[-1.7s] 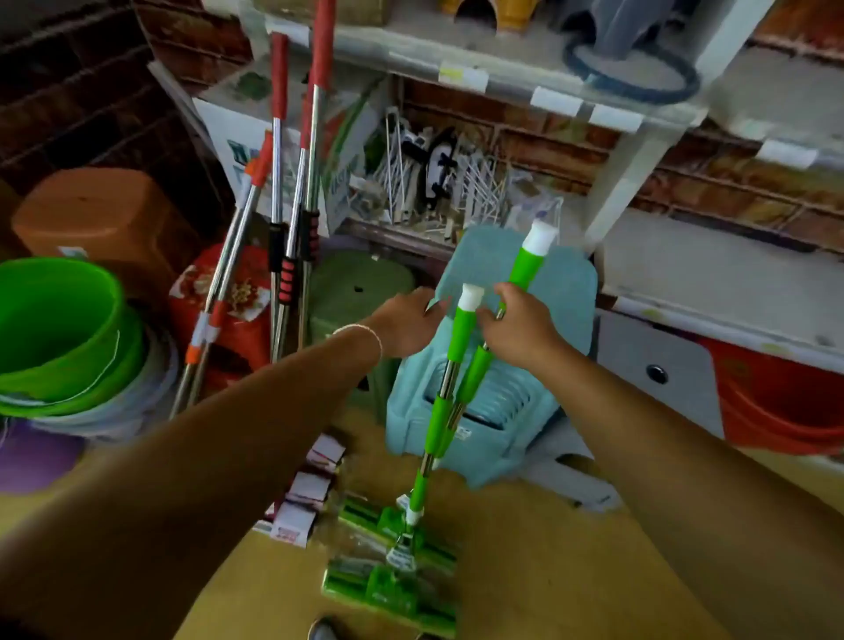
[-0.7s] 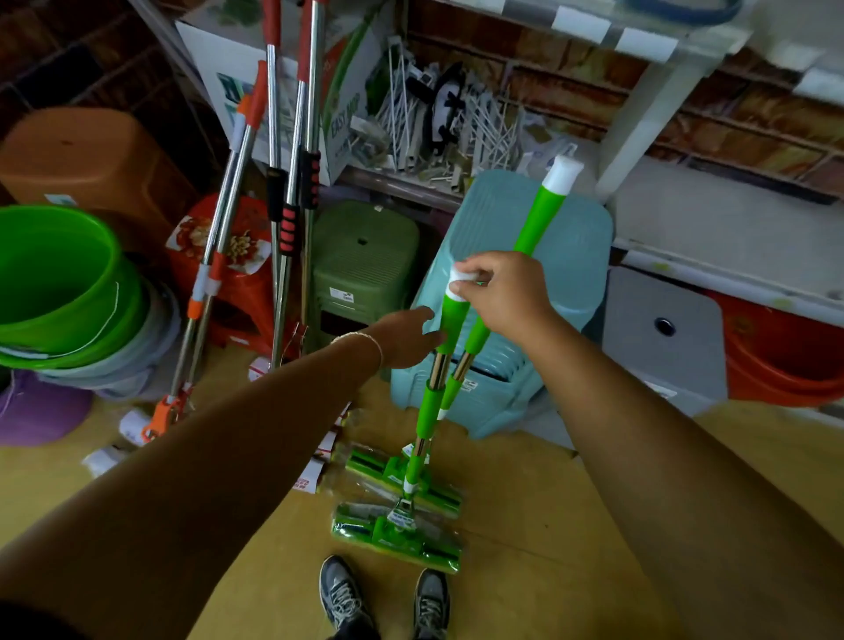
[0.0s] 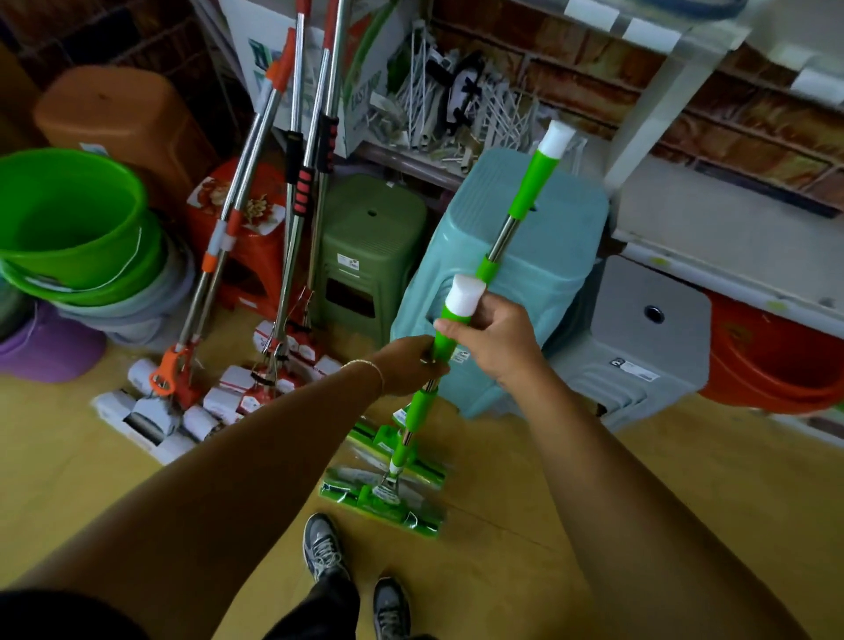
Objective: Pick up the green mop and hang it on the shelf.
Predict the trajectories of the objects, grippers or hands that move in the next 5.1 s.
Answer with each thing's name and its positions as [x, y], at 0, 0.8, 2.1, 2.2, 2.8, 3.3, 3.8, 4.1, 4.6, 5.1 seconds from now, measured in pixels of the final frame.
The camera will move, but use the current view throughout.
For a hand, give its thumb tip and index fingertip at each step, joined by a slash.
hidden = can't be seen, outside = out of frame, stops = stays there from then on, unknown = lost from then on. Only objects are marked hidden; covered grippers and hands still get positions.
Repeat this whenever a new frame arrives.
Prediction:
green sponge mop: [414, 422] [369, 521] hidden hidden hidden outside hidden hidden hidden hidden
left hand: [446, 367]/[436, 361] [367, 465]/[369, 463] unknown
right hand: [436, 325]/[447, 305] [329, 431]/[343, 431] unknown

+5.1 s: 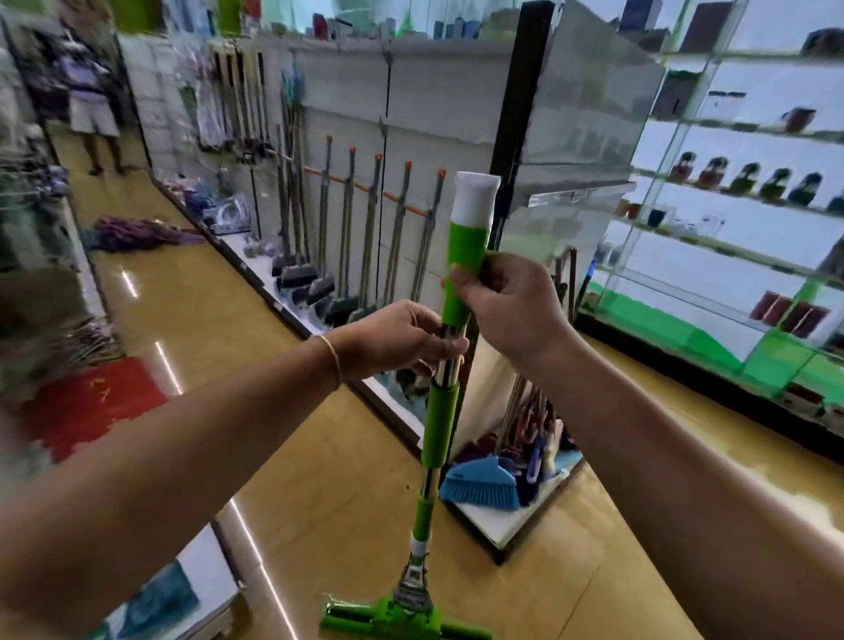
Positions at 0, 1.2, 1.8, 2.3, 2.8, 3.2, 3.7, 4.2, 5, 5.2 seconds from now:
green sponge mop: [433, 461] [312, 273] [251, 241] [158, 224] [102, 205] [90, 187] [79, 172] [39, 135] outside outside
left hand: [459, 343]/[456, 353] [312, 204]/[311, 212] [233, 174]/[231, 180] [126, 139]/[120, 149] [32, 112]/[15, 122] [1, 94]/outside outside outside outside outside
right hand: [451, 267]/[449, 274] [298, 160]/[299, 159] [212, 127]/[213, 129] [92, 87]/[92, 89] outside outside outside outside outside outside

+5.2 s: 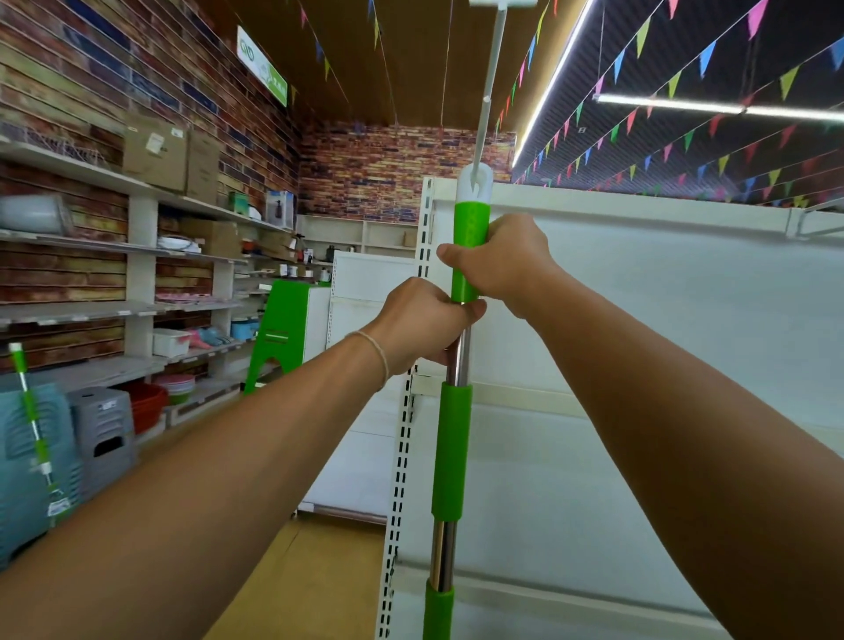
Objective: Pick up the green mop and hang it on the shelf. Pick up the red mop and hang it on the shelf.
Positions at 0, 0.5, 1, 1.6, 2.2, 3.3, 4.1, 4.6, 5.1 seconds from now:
green sponge mop: [447, 512] [445, 478] [450, 480] [432, 486] hidden hidden hidden hidden hidden
left hand: [482, 302]/[465, 330] [463, 328]/[465, 319] [413, 384]/[410, 363] [186, 575]/[189, 506] outside outside outside [9, 357]/[10, 349] [69, 336]/[72, 329]
right hand: [435, 243]/[470, 253] [440, 248]/[468, 266] [462, 313]/[473, 307] [245, 512]/[269, 487] outside [31, 358]/[55, 355] [33, 338]/[52, 335] [56, 344]/[70, 342] [112, 324]/[119, 322]

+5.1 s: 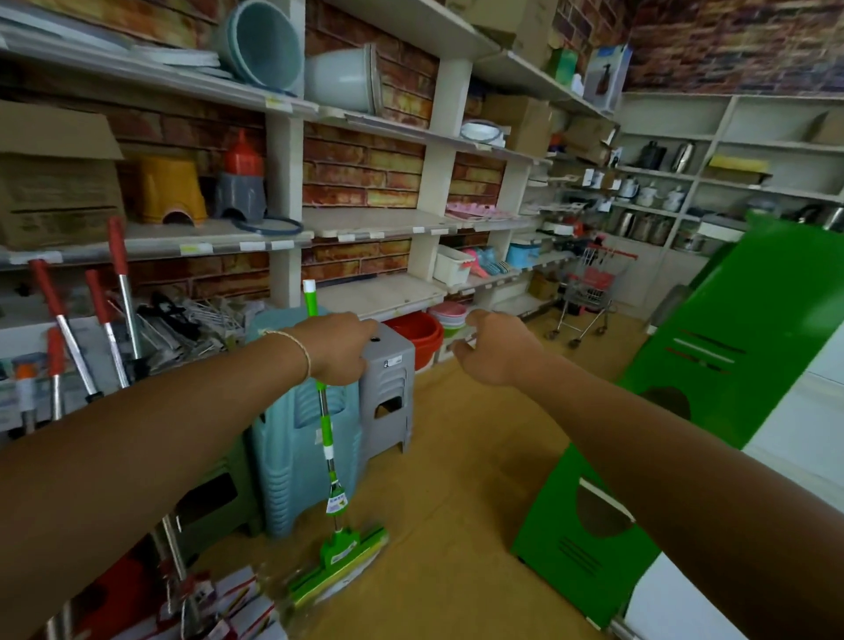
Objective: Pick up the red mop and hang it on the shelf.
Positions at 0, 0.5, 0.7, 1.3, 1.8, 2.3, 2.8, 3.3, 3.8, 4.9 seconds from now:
green sponge mop: [322, 393] [322, 393] [322, 393] [322, 393] [322, 393] [319, 396] [329, 405] [338, 422] [351, 425] [354, 417]
left hand: [365, 360]/[371, 331] [380, 325]/[380, 309] [367, 303]/[364, 290] [314, 300]/[303, 289] [309, 312]/[301, 310] [311, 328]/[297, 326] [323, 341]/[307, 340] [344, 349]/[339, 357] [363, 355]/[360, 364] [365, 323]/[357, 331]
right hand: [454, 341]/[464, 327] [436, 308]/[443, 303] [415, 296]/[423, 295] [346, 293]/[349, 288] [311, 301]/[315, 296] [306, 303]/[311, 303] [316, 315]/[317, 314] [330, 325]/[331, 321] [354, 331]/[351, 329] [355, 280]/[349, 282]

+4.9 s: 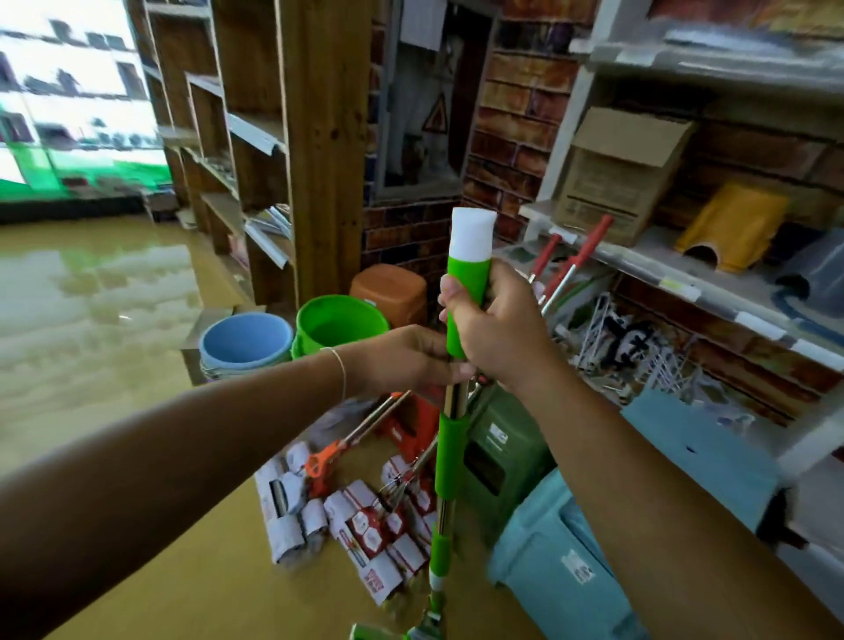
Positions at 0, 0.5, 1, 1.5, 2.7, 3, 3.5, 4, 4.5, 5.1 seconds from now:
green sponge mop: [446, 491] [221, 441] outside outside outside outside outside outside outside outside
left hand: [474, 376]/[474, 382] [191, 304]/[212, 322] outside outside outside outside outside outside outside outside
right hand: [439, 275]/[445, 278] [110, 203]/[125, 204] outside outside outside outside outside outside outside unknown

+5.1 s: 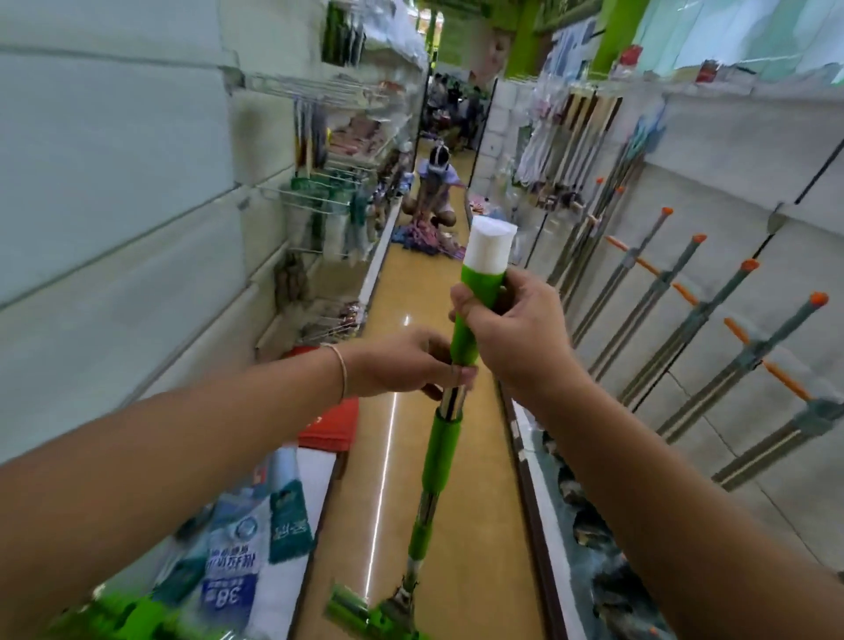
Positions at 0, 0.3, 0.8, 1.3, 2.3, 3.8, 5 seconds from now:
green sponge mop: [434, 486] [402, 423] [341, 377] [253, 353] [153, 174] outside outside
left hand: [470, 373]/[470, 377] [427, 309]/[425, 317] [339, 255]/[339, 259] [220, 171]/[210, 185] outside outside unknown
right hand: [451, 287]/[465, 281] [402, 236]/[409, 238] [306, 174]/[317, 189] [126, 36]/[184, 75] unknown

